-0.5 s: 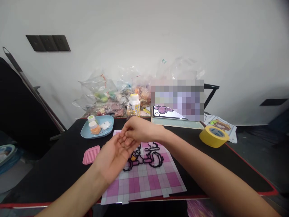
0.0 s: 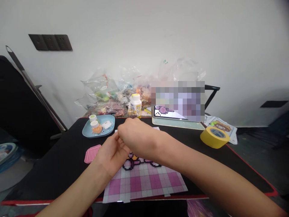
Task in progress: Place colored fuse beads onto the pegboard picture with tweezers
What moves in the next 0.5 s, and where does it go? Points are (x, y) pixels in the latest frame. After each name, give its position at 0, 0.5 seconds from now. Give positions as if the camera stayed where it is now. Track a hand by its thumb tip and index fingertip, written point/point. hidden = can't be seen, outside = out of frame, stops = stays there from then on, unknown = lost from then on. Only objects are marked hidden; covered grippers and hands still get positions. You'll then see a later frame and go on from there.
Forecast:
left hand: (124, 131)/(125, 133) (139, 155)/(138, 151)

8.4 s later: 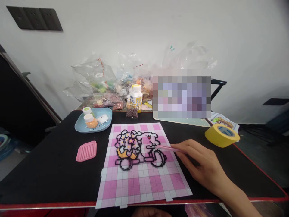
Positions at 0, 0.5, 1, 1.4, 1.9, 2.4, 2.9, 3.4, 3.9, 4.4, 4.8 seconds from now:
pink tweezers: (170, 148) (169, 150) (170, 149) (187, 143) (163, 135) (150, 132) (148, 133) (147, 133) (146, 133) (150, 130) (163, 130)
right hand: (179, 153)/(172, 147) (179, 154)/(171, 150) (179, 153)/(171, 149) (194, 148)/(191, 145) (170, 141)/(162, 134) (151, 134)/(150, 131) (149, 134)/(148, 133) (150, 135)/(147, 134) (149, 135)/(146, 133) (153, 131)/(151, 131) (163, 131)/(165, 133)

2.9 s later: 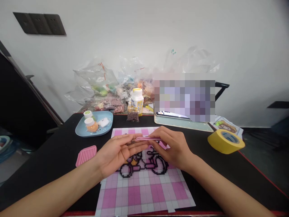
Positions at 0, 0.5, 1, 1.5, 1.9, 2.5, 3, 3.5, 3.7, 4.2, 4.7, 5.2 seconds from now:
pink tweezers: (149, 139) (148, 139) (147, 139) (152, 136) (165, 136) (139, 162) (132, 170) (133, 167) (157, 143) (172, 142) stops
left hand: (134, 135)/(143, 136) (136, 138)/(146, 138) (137, 139)/(146, 138) (136, 138)/(145, 137) (135, 139)/(143, 137) (127, 132)/(131, 126) (127, 132)/(133, 126) (128, 133)/(134, 128) (127, 132)/(134, 129) (129, 133)/(138, 133) stops
right hand: (151, 140)/(149, 139) (151, 141)/(149, 140) (150, 141)/(148, 139) (155, 137)/(152, 137) (165, 137)/(167, 139) (144, 162)/(141, 161) (136, 170)/(135, 169) (137, 168)/(135, 166) (158, 145)/(157, 146) (172, 143)/(172, 145) (171, 144)/(170, 146) (170, 145)/(170, 146)

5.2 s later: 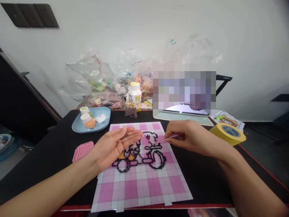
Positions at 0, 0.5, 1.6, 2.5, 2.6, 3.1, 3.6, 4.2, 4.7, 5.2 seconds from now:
pink tweezers: (168, 138) (168, 138) (159, 134) (149, 138) (149, 138) (149, 138) (152, 135) (174, 134) (168, 141) (165, 143)
left hand: (127, 128)/(135, 130) (127, 130)/(135, 130) (131, 133)/(140, 135) (137, 130)/(147, 130) (137, 133)/(147, 132) (136, 138)/(146, 138) (136, 138)/(144, 138) (132, 134)/(138, 134) (133, 138)/(140, 135) (133, 136)/(140, 136)
right hand: (168, 139)/(167, 141) (168, 139)/(167, 141) (159, 136)/(157, 136) (150, 140)/(148, 137) (151, 140)/(148, 138) (149, 139)/(147, 138) (153, 136)/(152, 137) (171, 137)/(172, 138) (166, 145)/(165, 145) (165, 146)/(162, 146)

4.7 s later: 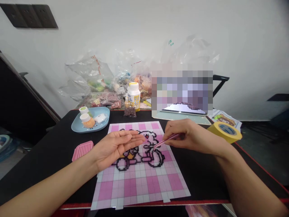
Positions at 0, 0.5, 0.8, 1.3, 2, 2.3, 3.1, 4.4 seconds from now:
pink tweezers: (166, 140) (164, 141) (164, 141) (163, 142) (155, 133) (152, 136) (151, 136) (166, 135)
left hand: (132, 137)/(139, 134) (132, 135)/(139, 135) (133, 134)/(140, 135) (132, 134)/(140, 135) (133, 136)/(142, 135) (134, 137)/(143, 136) (137, 140)/(145, 137) (135, 138)/(142, 135)
right hand: (165, 143)/(164, 144) (163, 144)/(161, 144) (163, 143)/(160, 144) (163, 144)/(160, 145) (155, 136)/(153, 134) (153, 138)/(151, 137) (152, 138)/(150, 137) (166, 139)/(166, 140)

